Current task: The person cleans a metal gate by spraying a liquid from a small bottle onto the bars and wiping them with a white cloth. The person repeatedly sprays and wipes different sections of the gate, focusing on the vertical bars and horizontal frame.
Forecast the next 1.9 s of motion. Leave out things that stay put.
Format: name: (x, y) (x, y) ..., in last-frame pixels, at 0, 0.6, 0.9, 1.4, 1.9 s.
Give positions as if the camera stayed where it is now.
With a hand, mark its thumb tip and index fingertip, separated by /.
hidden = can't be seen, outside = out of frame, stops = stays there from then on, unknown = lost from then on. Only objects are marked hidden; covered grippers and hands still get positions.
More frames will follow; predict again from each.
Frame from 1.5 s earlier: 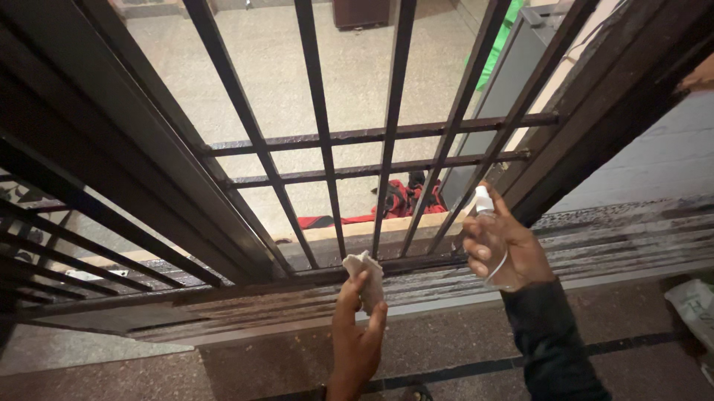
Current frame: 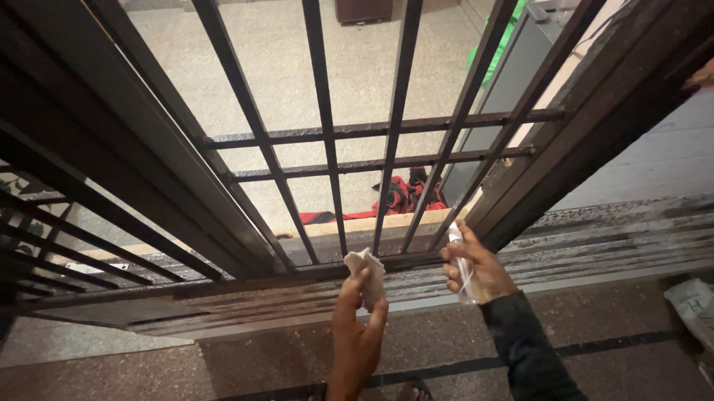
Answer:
small clear spray bottle: (464, 265) (454, 273) (508, 226) (497, 230) (470, 229)
white cloth: (367, 275) (366, 273) (363, 266) (361, 259) (362, 259)
left hand: (382, 301)/(367, 269) (379, 300)/(363, 268) (375, 293)/(361, 262) stops
right hand: (456, 243)/(454, 221) (442, 255)/(449, 229) (512, 205)/(489, 186) (497, 210)/(494, 173) (448, 223)/(467, 189)

